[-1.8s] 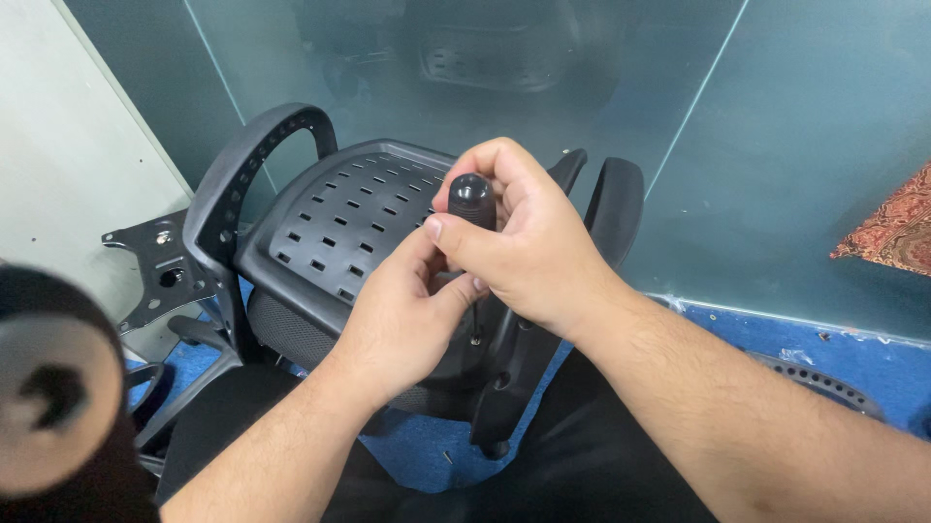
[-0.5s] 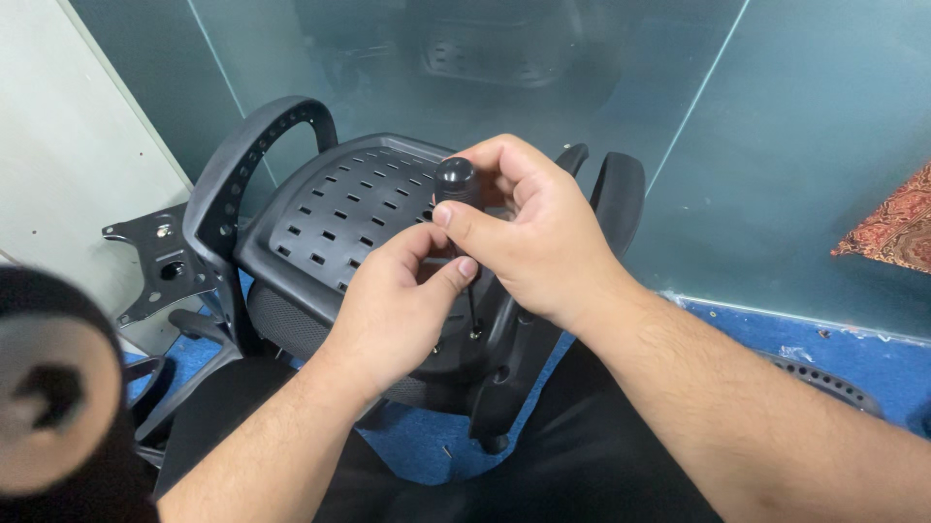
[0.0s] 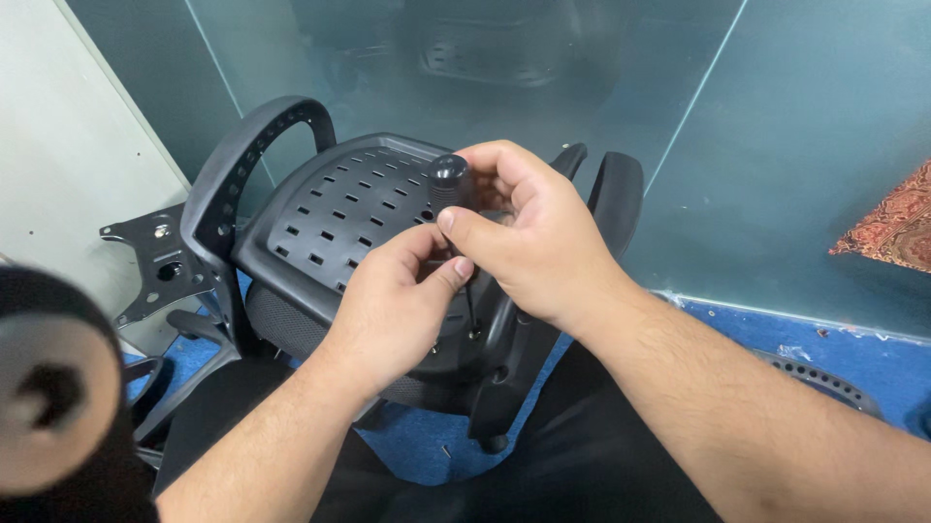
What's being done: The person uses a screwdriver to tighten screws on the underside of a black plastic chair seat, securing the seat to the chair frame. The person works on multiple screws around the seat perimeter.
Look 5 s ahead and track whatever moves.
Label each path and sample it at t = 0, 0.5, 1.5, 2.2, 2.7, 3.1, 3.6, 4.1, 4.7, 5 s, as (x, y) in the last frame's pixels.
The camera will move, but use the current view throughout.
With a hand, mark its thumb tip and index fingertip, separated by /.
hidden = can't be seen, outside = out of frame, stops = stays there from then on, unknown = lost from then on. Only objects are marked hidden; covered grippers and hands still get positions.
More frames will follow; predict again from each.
left hand: (473, 259)/(479, 252) (476, 265)/(478, 243) (468, 274)/(470, 263) (478, 276)/(477, 248) (469, 271)/(467, 250) (477, 272)/(486, 260) (489, 275)/(489, 257) (480, 269)/(481, 251) (475, 276)/(476, 261) (486, 276)/(477, 261)
right hand: (447, 216)/(440, 174) (440, 224)/(432, 191) (461, 219)/(434, 185) (436, 224)/(447, 186) (437, 222)/(445, 185) (453, 227)/(433, 190) (449, 223)/(445, 180) (441, 222)/(449, 184) (460, 224)/(444, 178) (443, 226)/(453, 182)

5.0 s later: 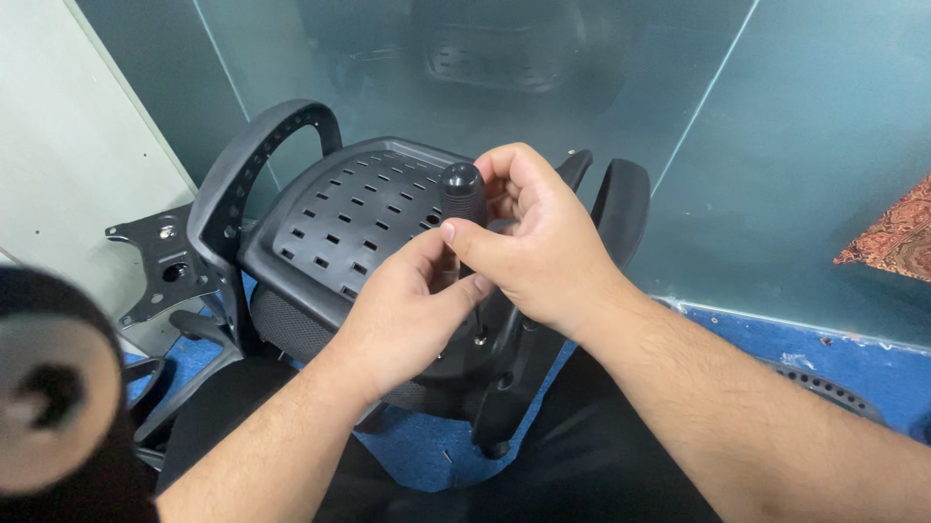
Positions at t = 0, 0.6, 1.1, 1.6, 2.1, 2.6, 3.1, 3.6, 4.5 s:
right hand: (449, 228)/(460, 184) (448, 224)/(467, 185) (446, 228)/(458, 203) (472, 223)/(440, 193) (450, 232)/(443, 173) (444, 230)/(464, 191) (447, 231)/(463, 195) (449, 231)/(455, 203) (464, 231)/(445, 179)

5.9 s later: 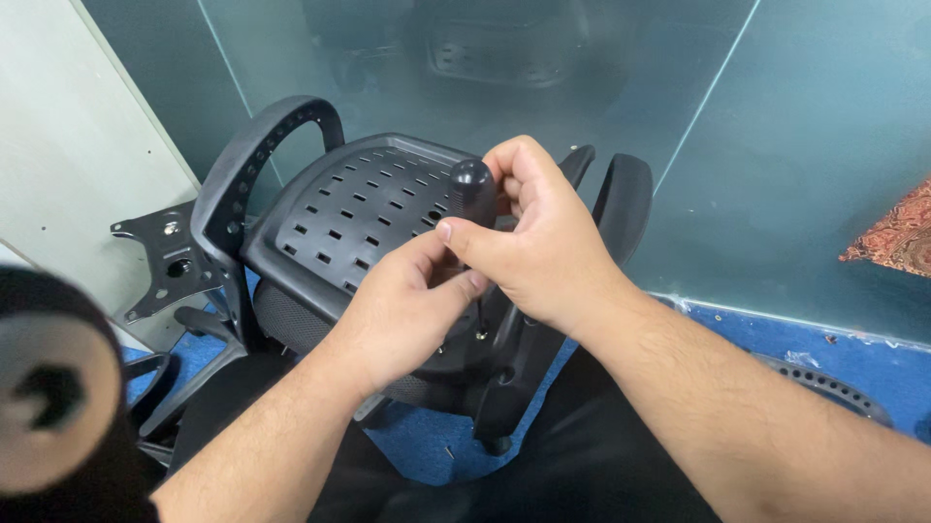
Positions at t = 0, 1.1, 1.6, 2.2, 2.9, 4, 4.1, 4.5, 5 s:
black-handled screwdriver: (474, 227) (502, 209) (491, 240) (492, 244) (495, 243) (479, 247) (479, 255) (470, 246) (483, 263)
left hand: (490, 270)/(493, 253) (422, 370)/(423, 338) (454, 381)/(444, 348) (456, 374)/(446, 346) (454, 374)/(444, 349) (475, 276)/(459, 262) (475, 274)/(461, 263) (471, 267)/(477, 264) (491, 279)/(471, 271)
right hand: (445, 225)/(468, 185) (486, 180)/(498, 150) (477, 224)/(486, 181) (482, 230)/(492, 190) (482, 230)/(491, 196) (457, 241)/(484, 213) (458, 251)/(485, 226) (467, 253)/(457, 200) (471, 229)/(460, 210)

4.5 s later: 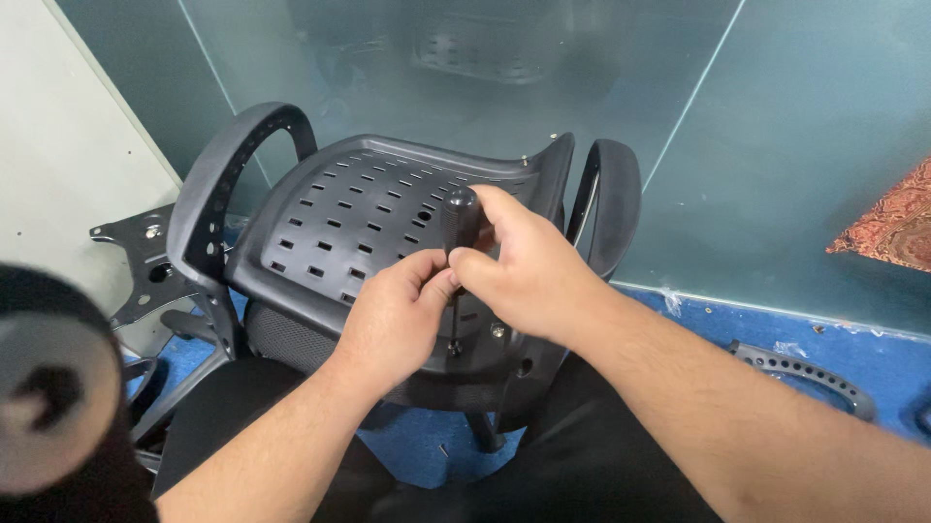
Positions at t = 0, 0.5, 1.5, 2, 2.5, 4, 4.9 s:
black-handled screwdriver: (458, 247) (471, 264) (441, 272) (452, 264) (451, 260) (453, 259) (448, 265)
left hand: (460, 268)/(466, 264) (480, 281)/(460, 272) (461, 286)/(441, 265) (464, 278)/(448, 250) (465, 280)/(442, 241) (459, 268)/(444, 248) (460, 278)/(442, 248)
right hand: (455, 255)/(444, 201) (458, 230)/(447, 211) (422, 266)/(443, 223) (435, 257)/(444, 210) (439, 253)/(435, 206) (447, 256)/(434, 208) (458, 258)/(427, 214)

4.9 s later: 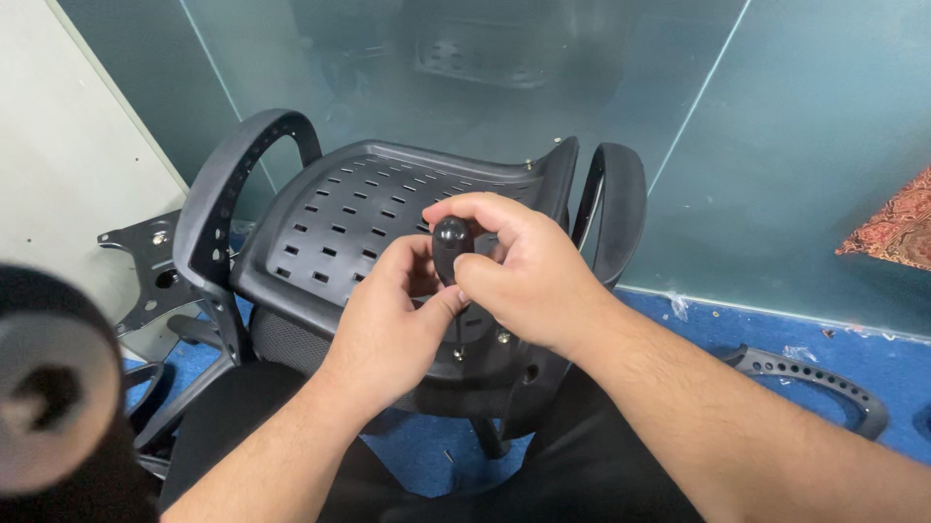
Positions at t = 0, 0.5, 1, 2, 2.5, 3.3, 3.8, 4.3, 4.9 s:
left hand: (466, 288)/(448, 257) (462, 285)/(462, 271) (464, 288)/(458, 269) (464, 292)/(457, 264) (458, 297)/(455, 278) (452, 294)/(447, 274) (451, 299)/(450, 273) (469, 301)/(444, 257) (457, 288)/(449, 266)
right hand: (464, 268)/(433, 224) (461, 265)/(435, 218) (460, 262)/(438, 207) (448, 286)/(418, 227) (458, 283)/(438, 233) (436, 280)/(453, 238) (430, 286)/(453, 250) (439, 277)/(456, 243) (437, 275)/(454, 238)

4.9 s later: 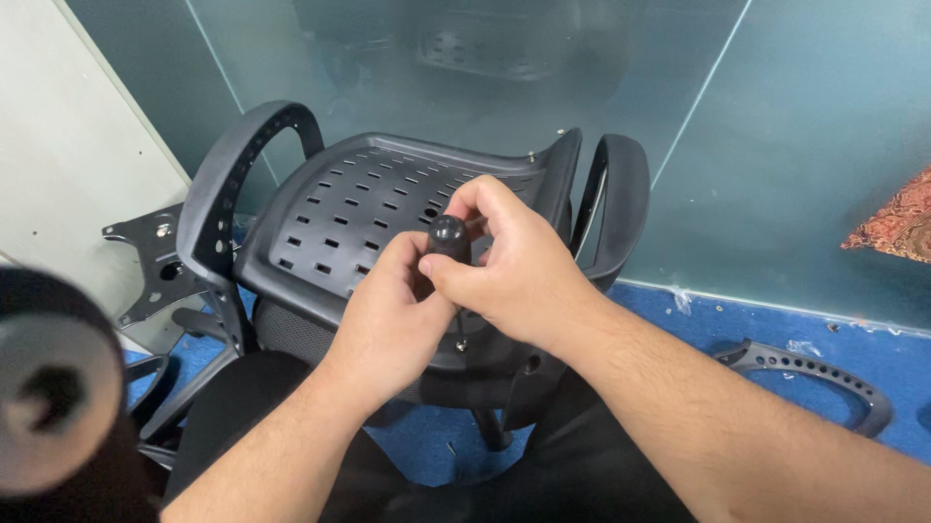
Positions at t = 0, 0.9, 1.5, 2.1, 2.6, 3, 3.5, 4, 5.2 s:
left hand: (455, 280)/(447, 259) (454, 287)/(444, 256) (463, 286)/(447, 248) (455, 275)/(450, 260) (459, 277)/(446, 255) (470, 286)/(445, 246) (466, 287)/(454, 263) (468, 284)/(454, 258) (469, 285)/(466, 274)
right hand: (435, 267)/(452, 230) (425, 269)/(441, 227) (430, 258)/(445, 224) (424, 271)/(437, 227) (432, 256)/(432, 222) (436, 266)/(448, 223) (434, 261)/(441, 222) (437, 263)/(459, 231) (452, 257)/(434, 208)

